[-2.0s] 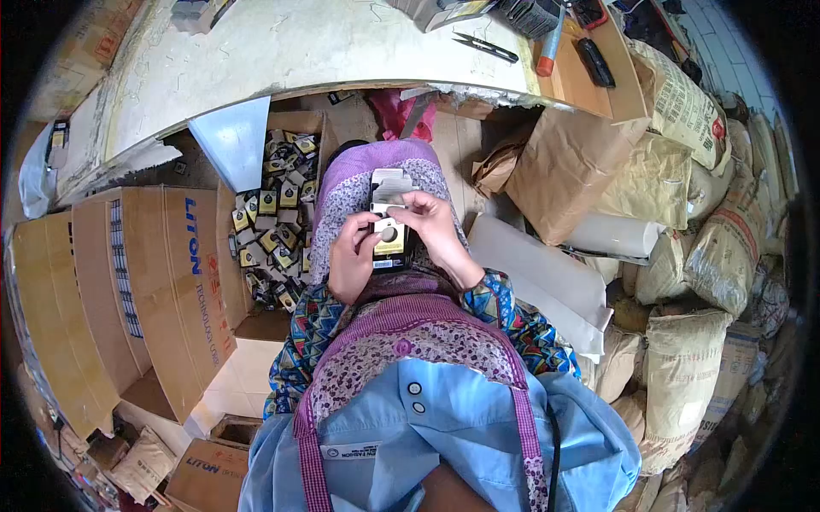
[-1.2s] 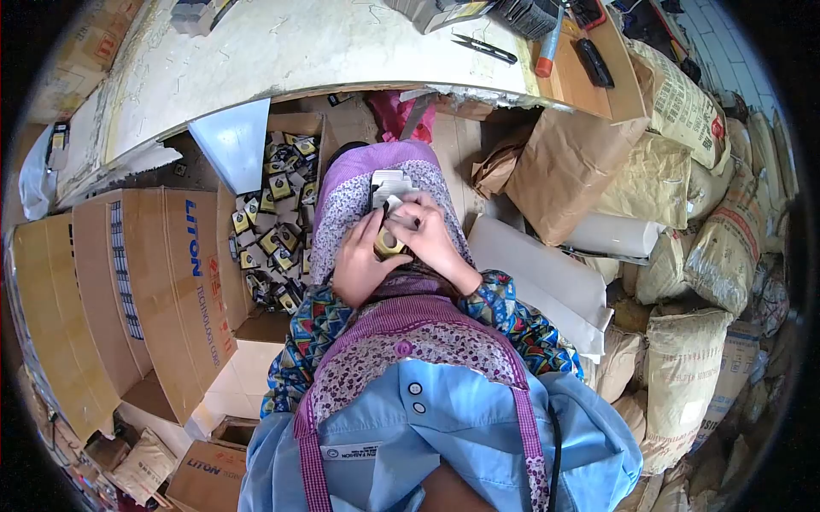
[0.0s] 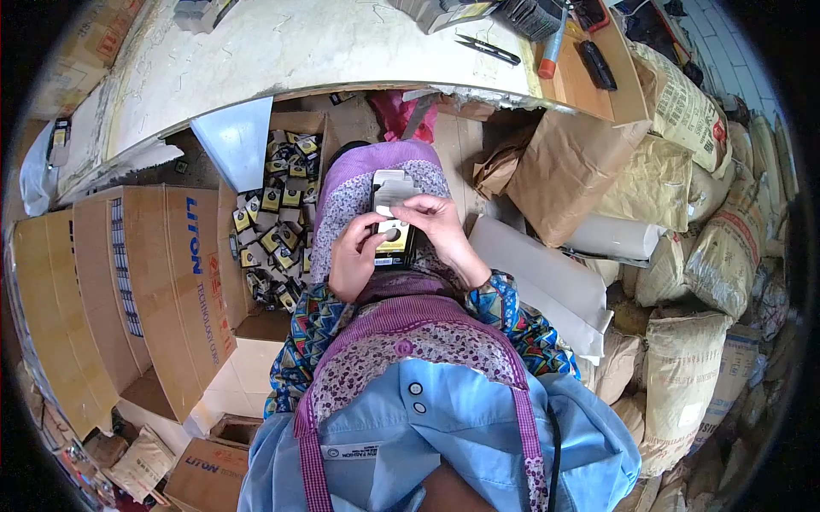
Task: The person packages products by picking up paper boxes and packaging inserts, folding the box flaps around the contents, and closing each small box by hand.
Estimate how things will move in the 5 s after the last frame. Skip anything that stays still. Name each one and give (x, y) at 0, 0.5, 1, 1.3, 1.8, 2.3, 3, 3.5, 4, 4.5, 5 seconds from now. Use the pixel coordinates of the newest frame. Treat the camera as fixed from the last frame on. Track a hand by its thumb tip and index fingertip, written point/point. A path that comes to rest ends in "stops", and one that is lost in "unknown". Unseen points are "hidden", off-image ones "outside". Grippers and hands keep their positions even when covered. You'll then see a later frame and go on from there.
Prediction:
left hand: (381, 235)/(382, 219) (315, 218)/(307, 199) (381, 232)/(369, 207) (384, 233)/(382, 212) (384, 232)/(381, 213) (322, 219)/(309, 199) (382, 231)/(380, 208) (382, 234)/(380, 217) (323, 218)/(314, 199) (379, 225)/(375, 203) (384, 234)/(384, 215)
right hand: (398, 212)/(395, 210) (401, 236)/(401, 214) (395, 219)/(393, 210) (397, 218)/(395, 199) (401, 218)/(396, 212) (403, 239)/(407, 214) (404, 214)/(400, 206) (398, 216)/(398, 216) (412, 235)/(410, 221) (402, 214)/(405, 199) (401, 211)/(400, 209)

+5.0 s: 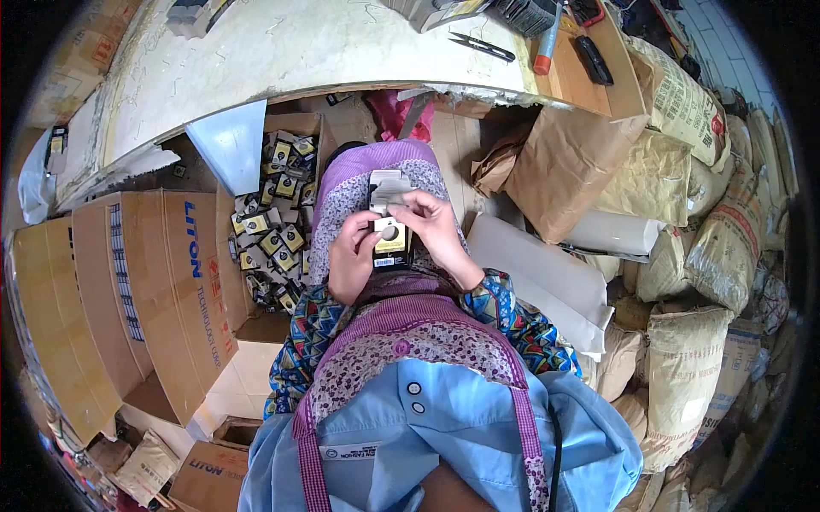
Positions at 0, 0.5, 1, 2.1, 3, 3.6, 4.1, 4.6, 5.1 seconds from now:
small black and yellow paper box: (389, 238) (318, 224) hidden hidden hidden hidden hidden hidden hidden
small black and yellow paper box: hidden (396, 235) (378, 227) (375, 241) hidden hidden hidden hidden hidden
left hand: (377, 234)/(376, 215) (321, 222)/(312, 203) (390, 235)/(370, 207) (364, 237)/(363, 219) (379, 231)/(376, 206) (380, 235)/(379, 216) (385, 242)/(369, 208) (398, 239)/(373, 198) (381, 231)/(381, 212)
right hand: (394, 210)/(392, 209) (394, 232)/(397, 211) (388, 235)/(388, 226) (393, 225)/(389, 213) (401, 213)/(393, 203) (398, 224)/(396, 218) (402, 229)/(405, 215) (391, 226)/(392, 220) (397, 217)/(394, 201)

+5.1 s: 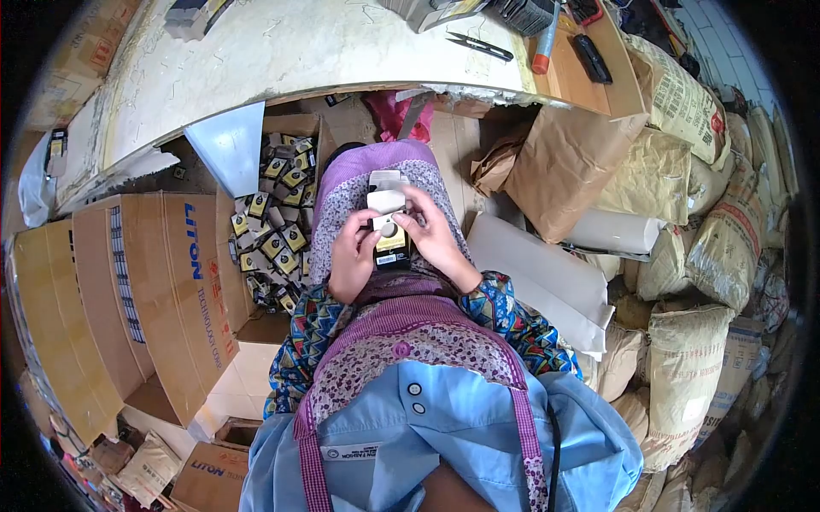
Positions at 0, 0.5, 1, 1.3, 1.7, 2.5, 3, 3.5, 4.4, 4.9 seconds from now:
small black and yellow paper box: hidden hidden (396, 238) (380, 229) (389, 234) (322, 228) hidden hidden hidden hidden
small black and yellow paper box: hidden hidden hidden hidden hidden (398, 234) (379, 226) (390, 236) hidden hidden
left hand: (377, 232)/(376, 212) (379, 234)/(375, 214) (337, 230)/(324, 202) (391, 241)/(373, 211) (379, 235)/(378, 214) (336, 231)/(327, 207) (385, 231)/(370, 205) (381, 232)/(377, 214) (312, 221)/(300, 201) (374, 225)/(370, 206)
right hand: (393, 218)/(389, 201) (397, 220)/(395, 218) (402, 233)/(402, 221) (384, 232)/(386, 222) (394, 214)/(390, 204) (398, 235)/(402, 212) (388, 229)/(387, 222) (397, 217)/(392, 205) (406, 234)/(406, 223) (395, 214)/(395, 204)

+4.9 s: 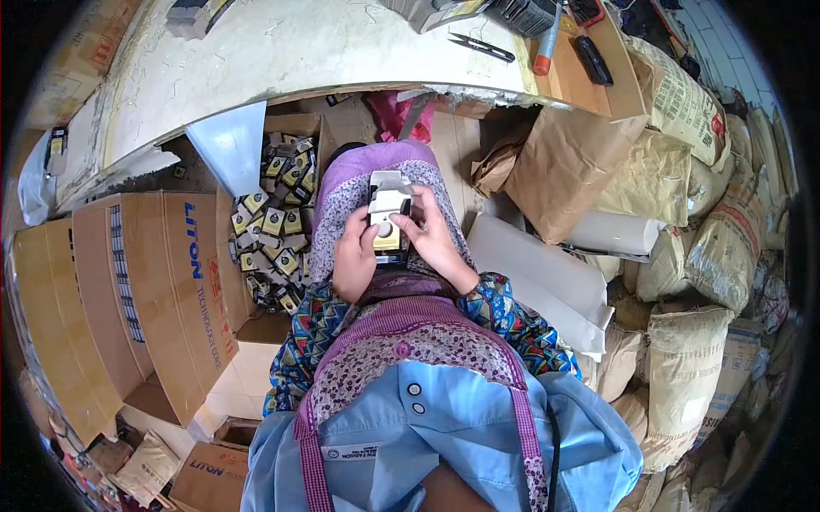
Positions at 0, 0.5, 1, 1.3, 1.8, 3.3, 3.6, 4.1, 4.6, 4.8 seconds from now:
small black and yellow paper box: (387, 228) (392, 240) (341, 237) hidden hidden hidden hidden hidden hidden hidden
small black and yellow paper box: hidden hidden (395, 237) (381, 225) (388, 233) hidden hidden hidden hidden hidden
small black and yellow paper box: hidden hidden hidden hidden hidden (383, 231) (382, 227) (391, 237) (389, 244) (326, 230)
left hand: (375, 225)/(371, 207) (379, 233)/(376, 217) (341, 234)/(337, 214) (384, 241)/(368, 214) (377, 230)/(374, 210) (400, 245)/(374, 200) (378, 229)/(368, 206) (381, 232)/(377, 216) (380, 236)/(378, 219) (336, 235)/(331, 215)
right hand: (396, 215)/(396, 205) (394, 212)/(393, 210) (395, 229)/(398, 209) (400, 229)/(403, 218) (396, 217)/(390, 212) (386, 229)/(389, 225) (390, 225)/(391, 218) (400, 211)/(396, 199) (398, 229)/(400, 226) (399, 235)/(403, 214)

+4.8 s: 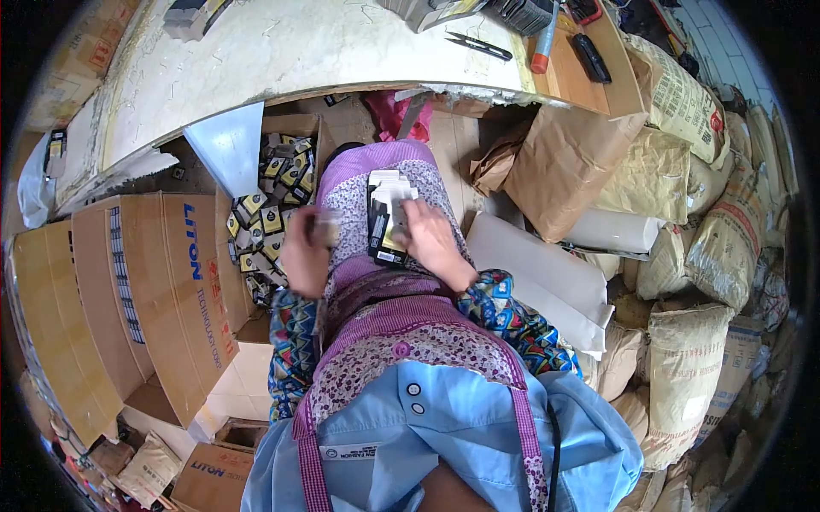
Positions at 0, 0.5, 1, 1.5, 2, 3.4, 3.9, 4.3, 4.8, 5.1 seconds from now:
small black and yellow paper box: (395, 234) (378, 226) (387, 236) (389, 244) hidden hidden hidden hidden hidden hidden
small black and yellow paper box: hidden hidden hidden hidden (388, 232) (351, 238) hidden hidden hidden hidden
small black and yellow paper box: hidden hidden hidden hidden hidden (396, 238) (380, 225) (387, 234) (388, 239) (348, 239)
left hand: (334, 235)/(329, 215) (382, 231)/(365, 203) (377, 230)/(374, 213) (377, 233)/(376, 219) (396, 246)/(379, 208) (345, 234)/(339, 216) (394, 234)/(370, 203) (376, 229)/(375, 213) (378, 233)/(374, 216) (339, 235)/(337, 221)
right hand: (397, 234)/(401, 213) (386, 231)/(386, 224) (395, 214)/(396, 200) (394, 226)/(392, 224) (393, 226)/(398, 215) (392, 231)/(399, 210) (386, 233)/(388, 228) (395, 218)/(386, 212) (395, 217)/(394, 217) (396, 227)/(398, 208)

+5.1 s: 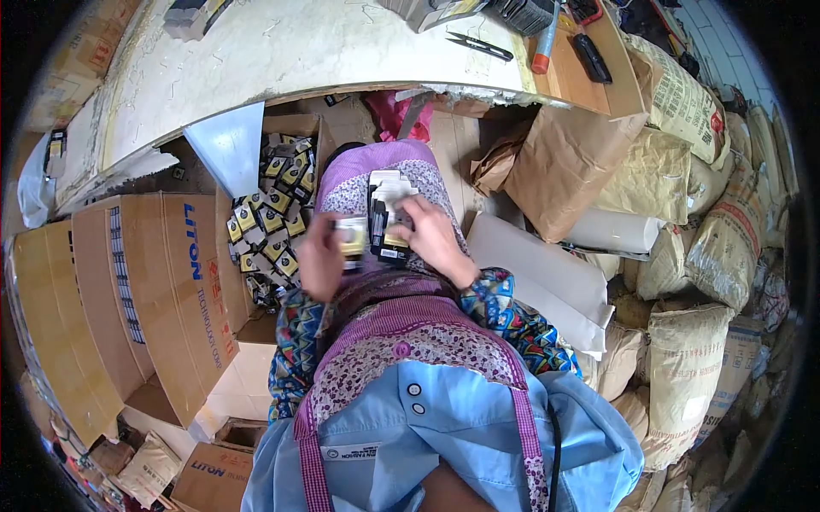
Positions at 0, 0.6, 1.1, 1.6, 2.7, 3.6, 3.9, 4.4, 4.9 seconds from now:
small black and yellow paper box: (396, 234) (388, 182) (386, 209) (387, 222) (393, 240) hidden hidden hidden hidden
small black and yellow paper box: hidden (393, 247) (393, 247) hidden hidden (390, 229) (392, 235) (386, 245) hidden
left hand: (339, 235)/(338, 221) (374, 225)/(374, 206) (369, 212)/(368, 194) (395, 234)/(376, 197) (378, 234)/(377, 213) (378, 229)/(375, 206) (377, 231)/(378, 214) (373, 237)/(373, 221) (403, 248)/(380, 213)
right hand: (397, 227)/(399, 208) (394, 217)/(394, 188) (391, 218)/(403, 188) (394, 220)/(393, 214) (399, 222)/(398, 218) (398, 217)/(396, 201) (399, 213)/(396, 205) (391, 225)/(392, 223) (387, 228)/(395, 219)

